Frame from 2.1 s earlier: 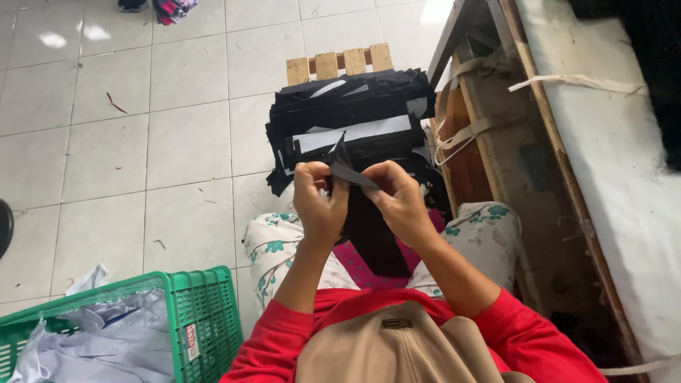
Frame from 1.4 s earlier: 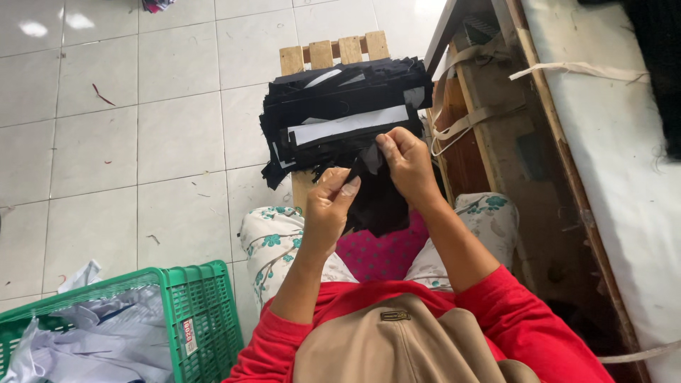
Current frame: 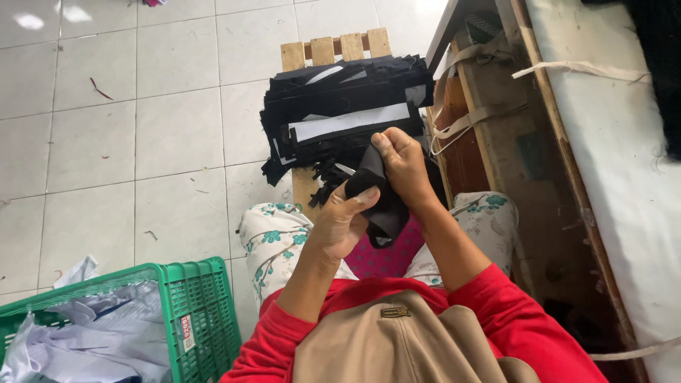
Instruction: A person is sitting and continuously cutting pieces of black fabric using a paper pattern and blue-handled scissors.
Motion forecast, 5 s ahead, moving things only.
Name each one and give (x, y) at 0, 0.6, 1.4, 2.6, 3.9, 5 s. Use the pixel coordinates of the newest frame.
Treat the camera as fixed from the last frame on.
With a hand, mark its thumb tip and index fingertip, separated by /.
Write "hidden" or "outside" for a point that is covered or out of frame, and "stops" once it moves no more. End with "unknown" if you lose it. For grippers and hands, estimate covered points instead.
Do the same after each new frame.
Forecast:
black fabric strip: (379, 198) (380, 210) (375, 197) (347, 151) outside hidden
left hand: (384, 196)/(381, 191) (375, 198)/(376, 185) (372, 166)/(368, 160) (254, 161)/(248, 167) (297, 176)/(295, 165) (283, 205)/(284, 194)
right hand: (378, 141)/(376, 156) (354, 163)/(359, 175) (372, 147)/(372, 169) (429, 135)/(425, 133) (519, 82)/(517, 72) (412, 117)/(417, 115)

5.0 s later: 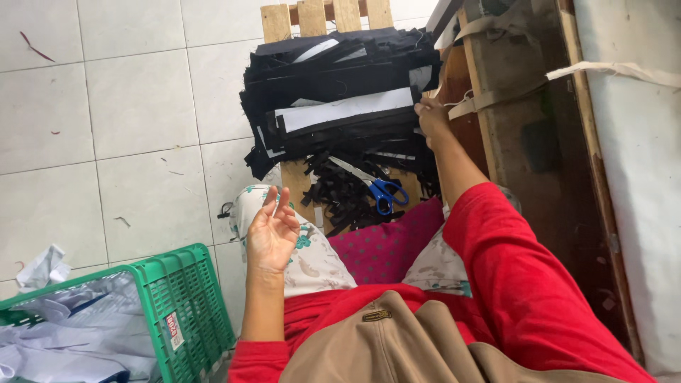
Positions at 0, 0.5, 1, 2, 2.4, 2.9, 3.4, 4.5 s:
black fabric strip with white backing: (347, 113) (347, 113) (346, 117) (317, 183) (316, 165) (324, 160) (324, 164) (348, 184)
blue-handled scissors: (372, 183) (372, 183) (372, 183) (368, 187) (385, 204) (371, 211) (371, 215) (382, 210)
left hand: (275, 209)/(275, 195) (288, 212)/(289, 199) (334, 199)/(343, 187) (300, 191)/(316, 188) (340, 171)/(335, 169) (350, 168)/(340, 162) (346, 169)/(339, 163) (374, 192)/(366, 187)
right hand: (417, 101)/(422, 98) (412, 102)/(419, 102) (417, 113)/(420, 116) (377, 210)/(383, 205) (392, 249)/(380, 242) (382, 260)/(369, 250) (371, 252)/(376, 256) (375, 243)/(382, 254)

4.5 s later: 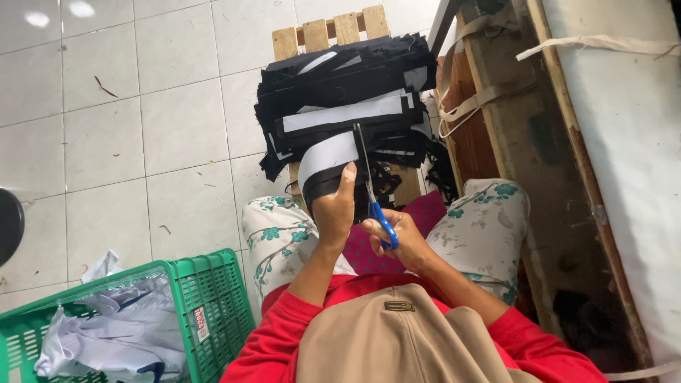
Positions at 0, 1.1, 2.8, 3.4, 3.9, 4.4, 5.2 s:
black fabric strip with white backing: (325, 166) (312, 162) (381, 157) (363, 185) (364, 193) (375, 179) (322, 162)
blue-handled scissors: (371, 198) (380, 171) (423, 130) (404, 157) (402, 166) (419, 153) (373, 135)
left hand: (355, 177)/(350, 173) (287, 136)/(279, 135) outside (346, 306)/(338, 299) unknown
right hand: (362, 227)/(371, 238) (366, 203)/(370, 204) (380, 166)/(389, 151) (366, 201)/(374, 190) (368, 208)/(374, 196) (377, 194)/(390, 192) (355, 186)/(363, 179)

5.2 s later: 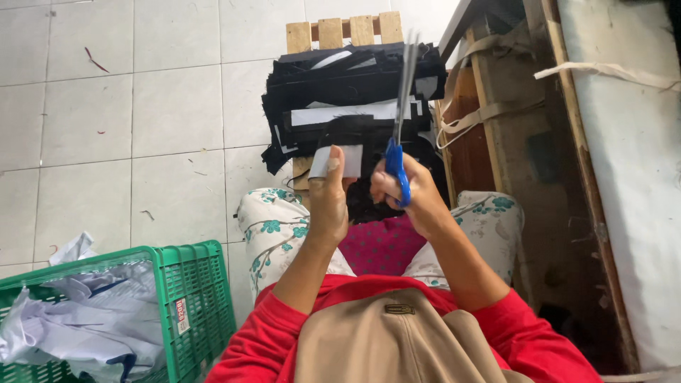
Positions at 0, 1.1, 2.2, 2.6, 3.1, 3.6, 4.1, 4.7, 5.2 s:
black fabric strip with white backing: (343, 157) (331, 152) (341, 173) (342, 172) (343, 175) (344, 173) (339, 181) (356, 173) (367, 170)
blue-handled scissors: (397, 136) (397, 206) (403, 204) (398, 207) (400, 206) (395, 178) (374, 173) (370, 207) (370, 207)
left hand: (344, 160)/(353, 164) (349, 163)/(340, 150) (359, 183)/(351, 172) (364, 187)/(356, 174) (364, 187)/(356, 174) (359, 193)/(356, 189) (326, 170)/(326, 158) (330, 152)/(326, 142) (379, 169)/(369, 167)
right hand: (372, 185)/(378, 179) (368, 240)/(373, 243) (371, 230)/(375, 242) (370, 233)/(376, 245) (374, 230)/(375, 244) (374, 205)/(381, 210) (376, 207)/(383, 186) (370, 171)/(366, 166) (386, 166)/(373, 170)

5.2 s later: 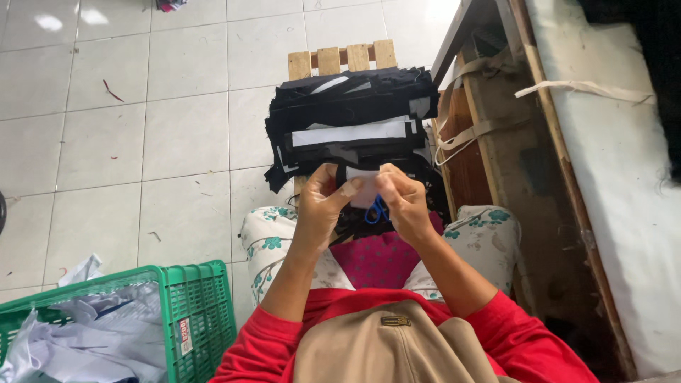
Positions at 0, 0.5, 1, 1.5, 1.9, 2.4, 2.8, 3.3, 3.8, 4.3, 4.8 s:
black fabric strip with white backing: (360, 186) (369, 204) (366, 201) (368, 157) (351, 182) (355, 186) (355, 187) (354, 190) (369, 181) (354, 183) (338, 192)
left hand: (370, 184)/(360, 183) (373, 191)/(359, 196) (361, 191)/(362, 185) (343, 183)/(345, 177) (353, 184)/(354, 169) (343, 184)/(346, 156) (342, 182)/(345, 172) (350, 175)/(341, 165) (357, 183)/(350, 163) (345, 175)/(336, 177) (337, 180)/(340, 164)
right hand: (378, 182)/(367, 186) (364, 181)/(364, 181) (351, 169)/(350, 176) (342, 193)/(346, 192) (362, 192)/(360, 180) (366, 187)/(362, 185) (365, 194)/(361, 191) (371, 174)/(368, 166) (384, 168)/(375, 159) (366, 212)/(346, 197) (390, 177)/(367, 174)

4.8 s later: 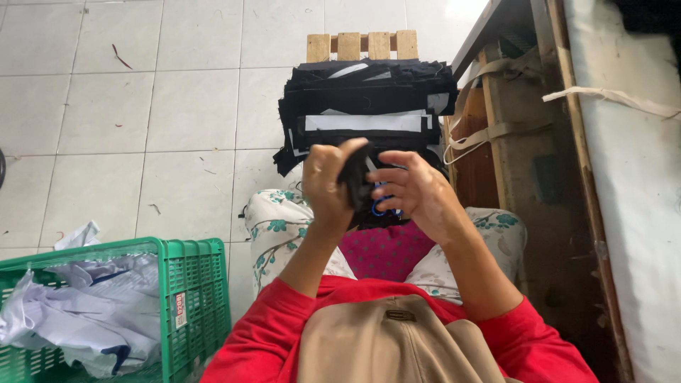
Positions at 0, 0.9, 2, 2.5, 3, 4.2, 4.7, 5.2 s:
black fabric strip with white backing: (358, 179) (352, 143) (396, 134) (395, 179) (398, 173) (397, 188) (389, 171) (417, 183)
left hand: (358, 166)/(362, 150) (324, 124)/(303, 105) (386, 150)/(388, 117) (396, 159)/(397, 150) (406, 169)/(401, 168) (406, 206)/(407, 194) (399, 160)/(391, 153) (407, 167)/(404, 155)
right hand: (408, 169)/(384, 164) (416, 201)/(402, 184) (407, 141)/(405, 137) (430, 125)/(416, 145) (413, 119)/(410, 143) (398, 135)/(404, 161) (418, 148)/(405, 147) (417, 150)/(411, 161)

